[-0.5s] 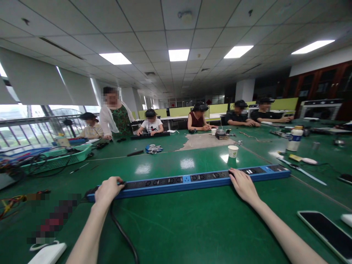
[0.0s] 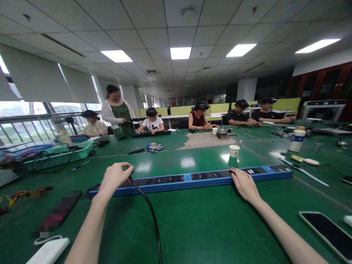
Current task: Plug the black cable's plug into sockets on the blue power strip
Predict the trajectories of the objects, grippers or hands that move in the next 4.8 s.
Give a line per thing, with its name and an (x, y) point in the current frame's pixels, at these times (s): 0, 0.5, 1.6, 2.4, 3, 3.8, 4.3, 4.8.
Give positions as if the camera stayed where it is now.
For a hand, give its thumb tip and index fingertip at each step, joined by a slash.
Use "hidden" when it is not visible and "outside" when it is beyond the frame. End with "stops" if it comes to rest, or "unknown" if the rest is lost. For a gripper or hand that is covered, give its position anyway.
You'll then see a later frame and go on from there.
black power cable with plug: (150, 204) (156, 198) (146, 185) (150, 195) (149, 195) (156, 187) (156, 193) (156, 193)
left hand: (132, 167)/(132, 169) (137, 175)/(138, 171) (123, 143)/(113, 146) (136, 170)/(132, 174) (136, 177)/(133, 176) (139, 166)/(135, 165) (143, 174)/(139, 175) (144, 174)/(139, 175)

